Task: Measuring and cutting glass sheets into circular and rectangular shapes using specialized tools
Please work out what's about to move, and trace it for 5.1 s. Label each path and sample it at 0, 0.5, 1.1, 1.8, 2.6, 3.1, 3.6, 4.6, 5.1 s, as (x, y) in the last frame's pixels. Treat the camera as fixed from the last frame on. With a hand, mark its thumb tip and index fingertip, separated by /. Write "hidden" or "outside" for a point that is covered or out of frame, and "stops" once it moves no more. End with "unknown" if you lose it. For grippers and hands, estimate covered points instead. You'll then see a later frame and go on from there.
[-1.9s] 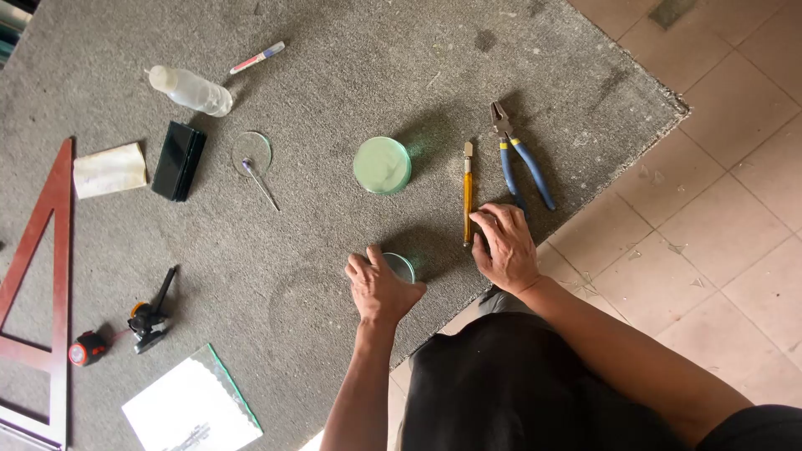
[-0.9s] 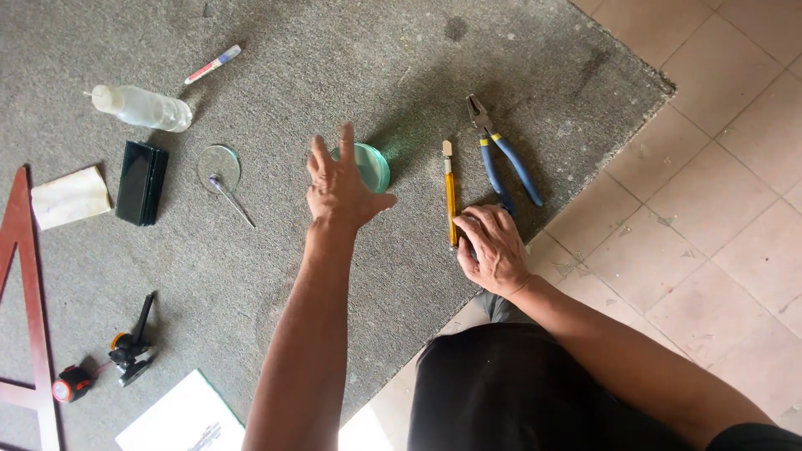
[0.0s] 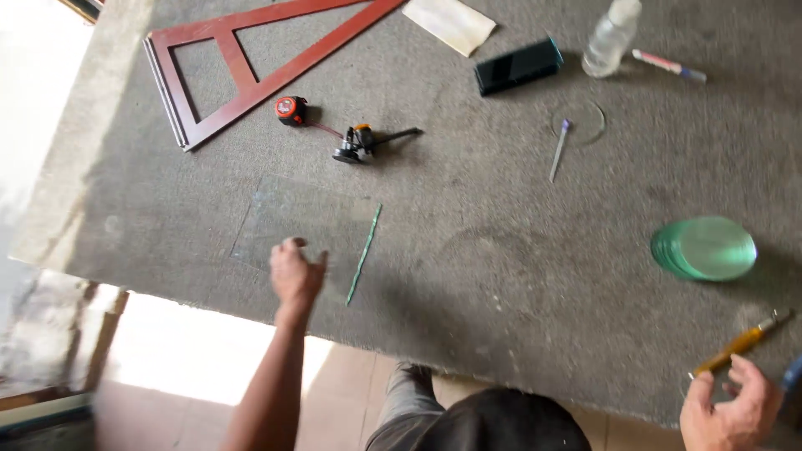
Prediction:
rectangular clear glass sheet: (307, 238) (318, 239) (356, 256) stops
black circle cutter with orange knob: (361, 143) (361, 143) (368, 147) (415, 222) (414, 270) (406, 269) (416, 247) stops
left hand: (329, 253)/(303, 243) (290, 210)/(255, 205) (312, 236)/(271, 241) (360, 231)/(342, 204) (379, 265)/(391, 236) (380, 279)/(381, 247) (403, 258)/(404, 222) (408, 253)/(398, 213) (405, 256)/(398, 219)
right hand: (708, 375)/(733, 362) (420, 171)/(421, 159) (398, 161)/(405, 160) (442, 255)/(448, 255) (440, 292)/(442, 279) (455, 283)/(455, 285) (454, 258)/(452, 259) (471, 243)/(470, 242) (474, 247)/(473, 247)

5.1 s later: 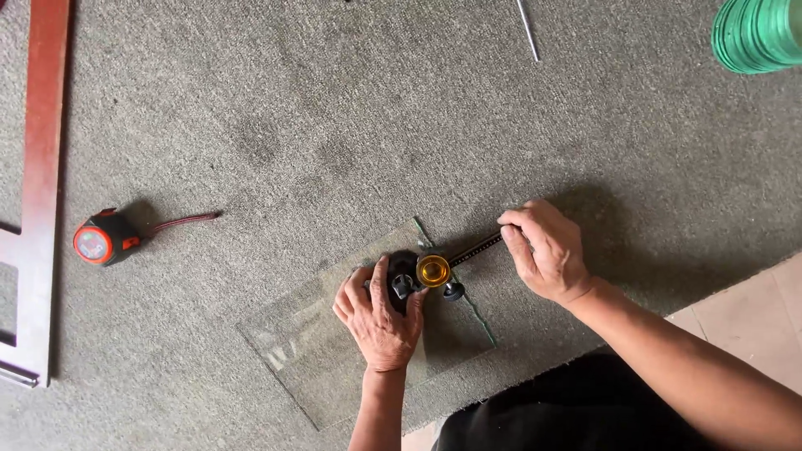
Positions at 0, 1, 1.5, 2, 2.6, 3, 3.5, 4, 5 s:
black circle cutter with orange knob: (431, 274) (457, 272) (436, 261) (454, 272) (440, 268) (458, 256) stops
purple-tipped swab: (528, 28) (528, 28) (528, 28) (528, 28) (528, 28) (528, 28) outside (460, 220) (420, 229)
left hand: (427, 289)/(383, 259) (452, 302)/(413, 263) (435, 270)/(422, 243) (458, 285)/(426, 242) (455, 274)/(420, 240) (450, 279)/(409, 248) (372, 296)/(344, 302) (374, 299)/(345, 312) (364, 304)/(330, 315)
right hand: (507, 226)/(501, 223) (522, 229)/(519, 214) unknown

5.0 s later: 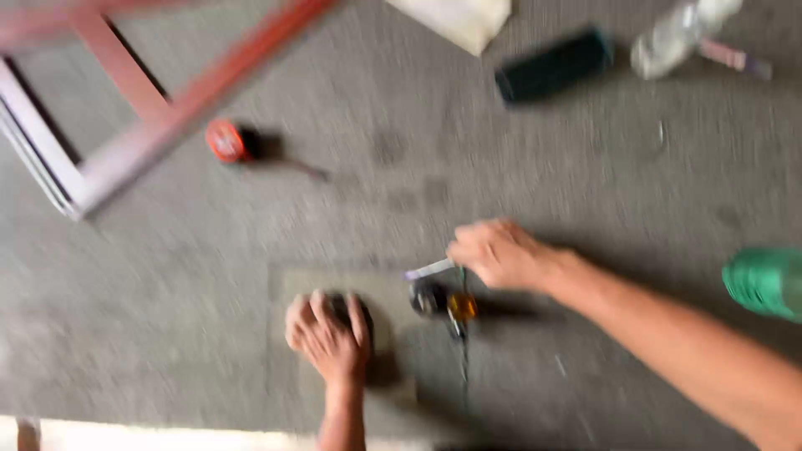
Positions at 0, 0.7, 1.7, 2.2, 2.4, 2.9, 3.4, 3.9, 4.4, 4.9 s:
rectangular clear glass sheet: (367, 341) (367, 341) (367, 341) (367, 341) (367, 341) (367, 341) (367, 341) (366, 328) (366, 329) (362, 323)
black circle cutter with orange knob: (455, 306) (455, 306) (455, 306) (455, 306) (455, 306) (460, 310) (469, 304) (447, 329) (408, 336) (408, 327)
purple-tipped swab: (436, 267) (407, 320) (571, 303) (628, 178) (620, 193) stops
left hand: (353, 300)/(320, 292) (357, 303)/(333, 300) (355, 310)/(327, 295) (362, 304)/(328, 293) (364, 306)/(326, 296) (377, 296)/(347, 285) (376, 299)/(348, 285) (343, 312)/(320, 297) (284, 352)/(241, 350) (280, 369)/(193, 341)
right hand: (463, 262)/(471, 263) (435, 329)/(440, 351) (581, 338)/(579, 341) (594, 226)/(599, 224) (528, 316)/(530, 301) (526, 326)/(537, 329) (530, 318)/(539, 326) (485, 367)/(499, 382) (414, 379)/(410, 386) (381, 373)/(394, 371)

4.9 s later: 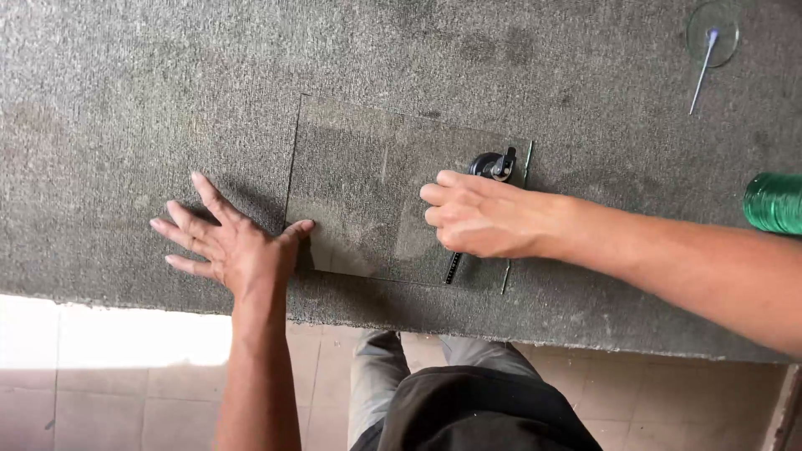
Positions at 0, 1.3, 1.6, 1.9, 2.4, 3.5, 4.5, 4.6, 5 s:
black circle cutter with orange knob: (486, 188) (519, 173) (514, 184) (511, 192) (492, 194) (447, 199) (512, 130) (514, 132) (519, 143)
left hand: (304, 233)/(193, 176) (311, 220)/(189, 184) (311, 220)/(190, 182) (312, 218)/(190, 182) (313, 218)/(191, 184) (320, 219)/(187, 199) (314, 214)/(183, 189) stops
right hand: (447, 238)/(460, 237) (555, 178)/(566, 176) (530, 203)/(551, 206) (531, 210)/(531, 216) (477, 226)/(505, 255) (438, 221)/(459, 198) (502, 103)/(540, 77) (510, 104)/(548, 77) (541, 117)/(574, 100)

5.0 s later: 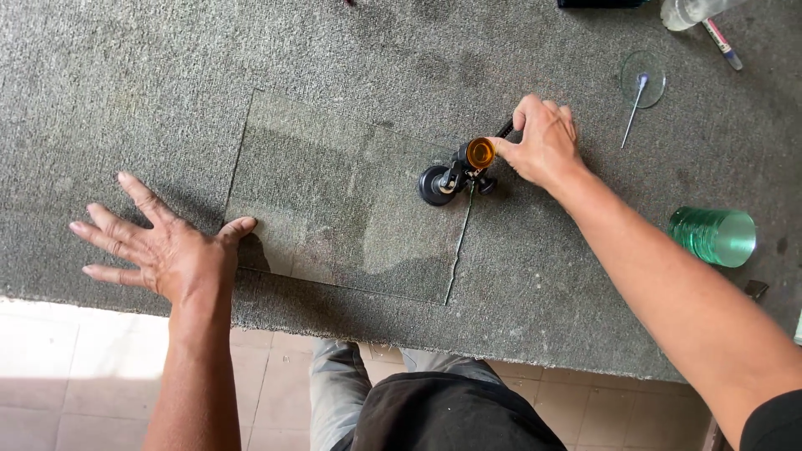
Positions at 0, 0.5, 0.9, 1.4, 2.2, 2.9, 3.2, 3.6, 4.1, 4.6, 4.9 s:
black circle cutter with orange knob: (470, 165) (468, 165) (454, 176) (495, 169) (227, 137) (158, 146) (156, 143) (328, 214) (455, 316) (456, 276) (462, 273)
yellow-handled glass cutter: (698, 315) (698, 315) (698, 315) (698, 315) (670, 331) (472, 222) (498, 219) (558, 248) stops
left hand: (257, 218)/(117, 178) (420, 227)/(400, 157) (438, 215)/(432, 187) (418, 213)/(422, 168) (247, 163)/(215, 140) (194, 176)/(152, 168) (190, 174)/(154, 169) (330, 247)/(328, 215) (418, 352)/(437, 308) (427, 292)/(434, 246) (428, 294)/(432, 236)
right hand: (491, 143)/(520, 130) (506, 138)/(500, 122) (439, 192)/(442, 165) (518, 210)/(519, 230) (644, 332)/(642, 322) (487, 243)/(485, 242) (509, 246)/(501, 246) (556, 267)/(574, 261) (506, 290)/(494, 291) (523, 280)/(497, 282) (523, 273)/(502, 275)

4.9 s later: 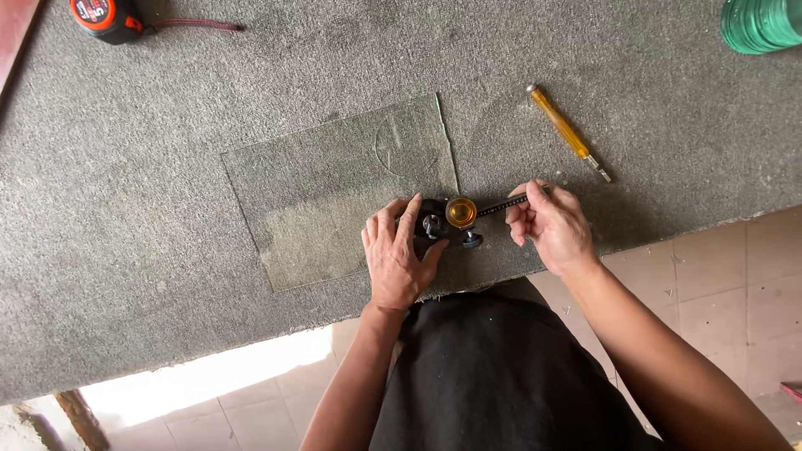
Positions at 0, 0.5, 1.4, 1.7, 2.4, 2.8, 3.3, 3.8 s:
black circle cutter with orange knob: (460, 218) (464, 231) (465, 229) (467, 223) (466, 219) (463, 218) (461, 218) (441, 226)
left hand: (446, 244)/(418, 196) (433, 248)/(420, 207) (449, 246)/(418, 206) (446, 242)/(418, 199) (437, 244)/(422, 200) stops
right hand: (531, 184)/(513, 194) (528, 204)/(533, 204) (536, 200)/(531, 201) (536, 194)/(530, 195) (532, 191)/(526, 195) (531, 192)/(526, 197) (480, 235)/(485, 226) (416, 246)/(422, 222)

